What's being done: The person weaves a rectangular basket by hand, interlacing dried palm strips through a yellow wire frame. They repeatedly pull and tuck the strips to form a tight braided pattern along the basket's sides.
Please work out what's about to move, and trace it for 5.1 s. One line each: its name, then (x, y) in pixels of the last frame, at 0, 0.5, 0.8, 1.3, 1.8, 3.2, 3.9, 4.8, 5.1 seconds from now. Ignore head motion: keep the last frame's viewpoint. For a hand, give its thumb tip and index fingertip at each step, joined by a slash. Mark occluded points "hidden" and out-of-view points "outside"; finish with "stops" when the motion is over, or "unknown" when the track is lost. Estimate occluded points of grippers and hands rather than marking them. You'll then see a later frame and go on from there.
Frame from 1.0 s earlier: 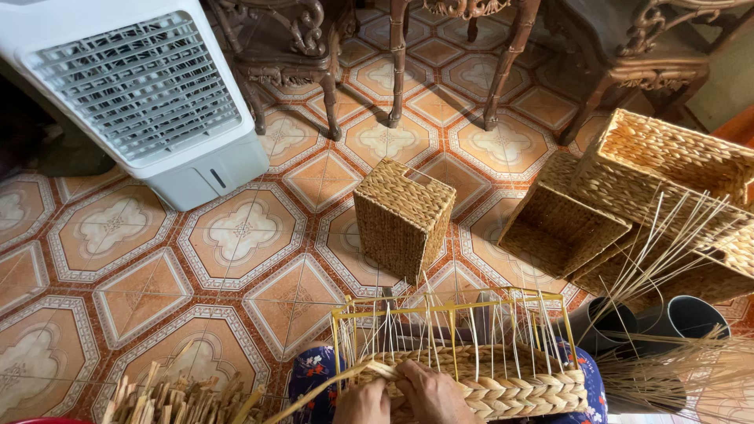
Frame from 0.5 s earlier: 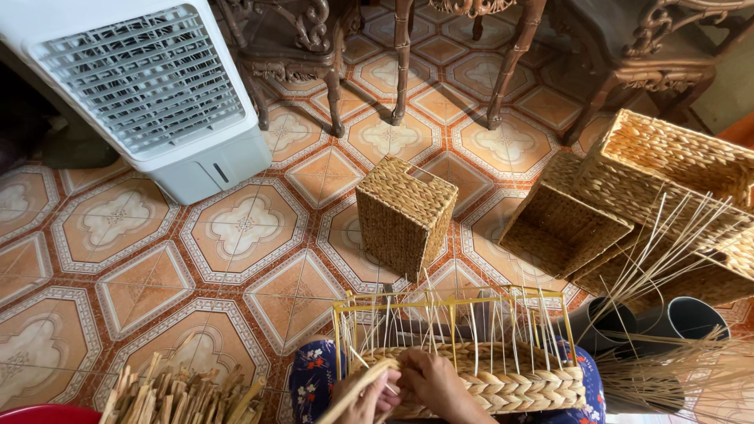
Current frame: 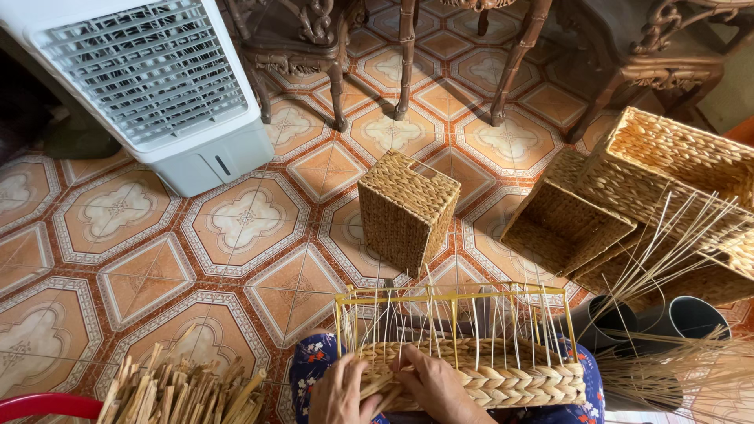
partly woven basket on yellow wire frame: (459, 353) (463, 353) (462, 358) (474, 331) (480, 327) (473, 329) stops
long dried palm strip: (372, 387) (273, 421) outside (231, 403) outside (282, 384) hidden hidden hidden
short dried palm strip: hidden hidden hidden (331, 305) (397, 275) (315, 315) (335, 358) (337, 349) (347, 322)
left hand: (375, 390)/(363, 360) (359, 396)/(346, 387) (381, 406)/(380, 386) (389, 362)/(376, 360) (398, 350)/(395, 345) (381, 374)/(367, 369) (355, 373)/(325, 326) (338, 360)/(328, 353) (370, 350)/(375, 358)
right hand: (399, 373)/(402, 365) (402, 370)/(406, 364) (409, 360)/(409, 355) (401, 352)/(401, 344) (416, 351)/(414, 344) (389, 354)/(392, 345) (388, 356)/(382, 348) (368, 364)/(370, 354) (382, 352)/(381, 343)

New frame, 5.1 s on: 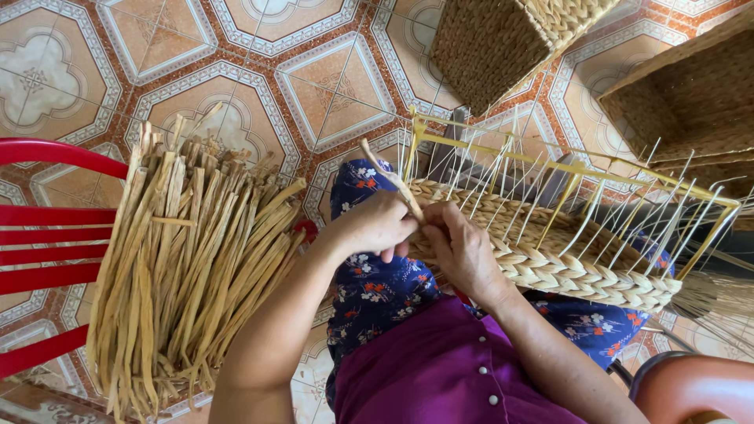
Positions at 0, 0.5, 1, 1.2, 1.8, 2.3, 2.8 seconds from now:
partly woven basket on yellow wire frame: (551, 226) (551, 223) (553, 222) (554, 222) (524, 240) (508, 254) (505, 250)
long dried palm strip: hidden hidden hidden hidden (203, 192) (310, 193) (343, 221)
short dried palm strip: (394, 180) (349, 195) hidden hidden hidden hidden hidden
left hand: (414, 218)/(416, 228) (422, 245)/(418, 238) (394, 243)/(385, 208) (391, 244)/(392, 227) (371, 253)/(365, 234) (364, 227)/(378, 216) (353, 211)/(368, 215)
right hand: (429, 225)/(430, 215) (420, 217)/(419, 213) (417, 213)/(421, 211) (435, 208)/(436, 207) (388, 227)/(394, 213) (386, 235)/(396, 233) (384, 241)/(382, 231)

